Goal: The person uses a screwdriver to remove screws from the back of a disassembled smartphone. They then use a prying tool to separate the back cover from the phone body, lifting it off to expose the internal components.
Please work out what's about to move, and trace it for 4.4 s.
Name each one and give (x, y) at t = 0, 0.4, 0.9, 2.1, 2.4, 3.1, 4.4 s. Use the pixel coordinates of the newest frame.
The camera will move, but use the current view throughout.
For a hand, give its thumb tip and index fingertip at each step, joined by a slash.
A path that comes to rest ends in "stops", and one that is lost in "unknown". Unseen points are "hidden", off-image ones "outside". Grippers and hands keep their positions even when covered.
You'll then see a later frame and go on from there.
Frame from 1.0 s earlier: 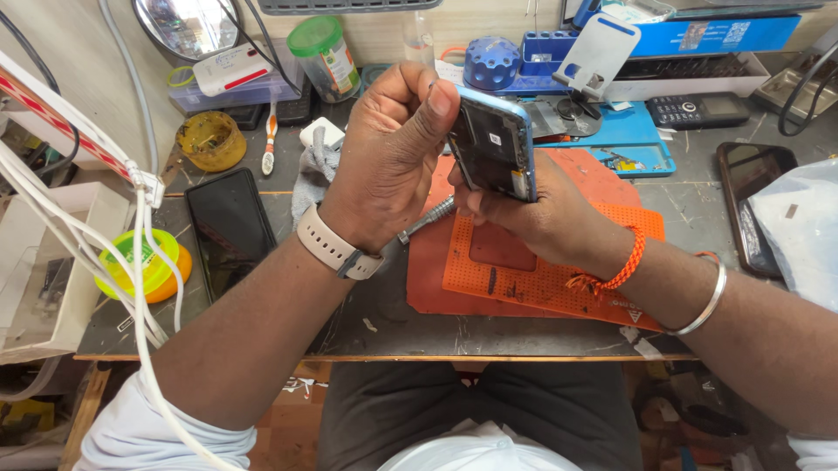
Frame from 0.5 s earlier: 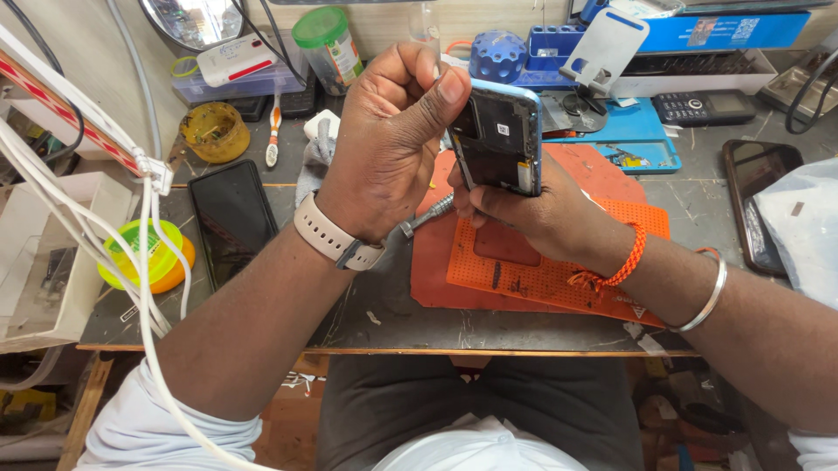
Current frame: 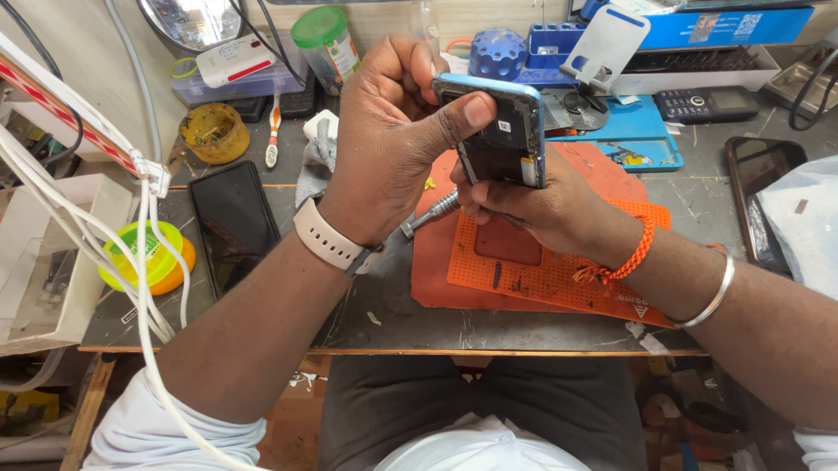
blue-edged smartphone with exposed back: (498, 139) (503, 140) (502, 150) (445, 239) (433, 288) (440, 274) (440, 270)
silver precision screwdriver: (433, 212) (433, 212) (433, 212) hidden hidden (512, 129) (505, 131)
left hand: (479, 109)/(428, 95) (492, 109)/(430, 96) (491, 97)/(436, 80) (500, 179)/(470, 192) (477, 280)/(461, 248) (475, 259)/(469, 236) (477, 253)/(467, 222)
right hand: (475, 193)/(464, 180) (478, 189)/(463, 176) (489, 197)/(459, 195) (568, 140)/(597, 129) (510, 175)/(513, 149) (545, 114)/(529, 104) (517, 140)/(531, 119)

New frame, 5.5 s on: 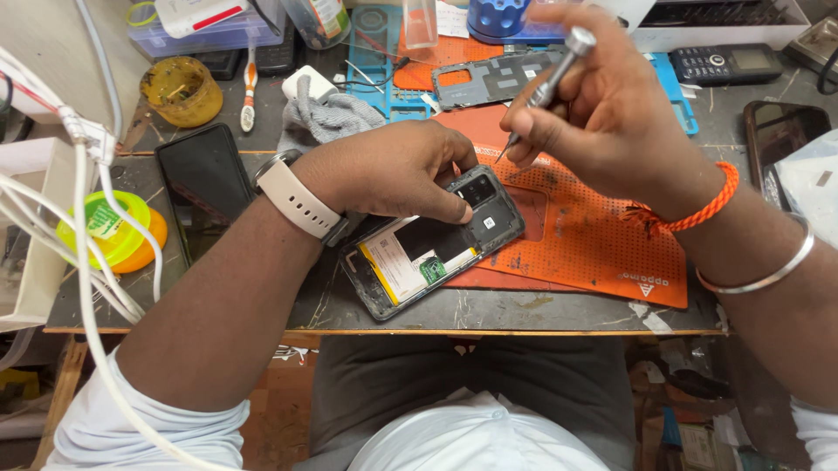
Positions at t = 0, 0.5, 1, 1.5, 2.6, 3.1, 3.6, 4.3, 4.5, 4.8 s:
blue-edged smartphone with exposed back: (432, 245) (427, 232) (432, 230) (431, 229) (482, 186) (482, 186) (482, 190) (466, 180) stops
silver precision screwdriver: (543, 92) (532, 101) (541, 92) (541, 102) (532, 115) (531, 115) (524, 123) hidden hidden hidden
left hand: (459, 221)/(462, 187) (441, 205)/(454, 159) (454, 208)/(467, 156) (444, 190)/(463, 164) (463, 157)/(475, 92) (457, 148)/(481, 97) (451, 149)/(473, 105) (435, 143)/(452, 100) stops
right hand: (524, 118)/(536, 37) (510, 130)/(538, 55) (526, 114)/(549, 38) (517, 136)/(550, 55) (501, 132)/(549, 75) (502, 128)/(540, 83) (495, 137)/(532, 96) (470, 230)/(453, 209) (469, 237)/(450, 209) (467, 240)/(454, 212)

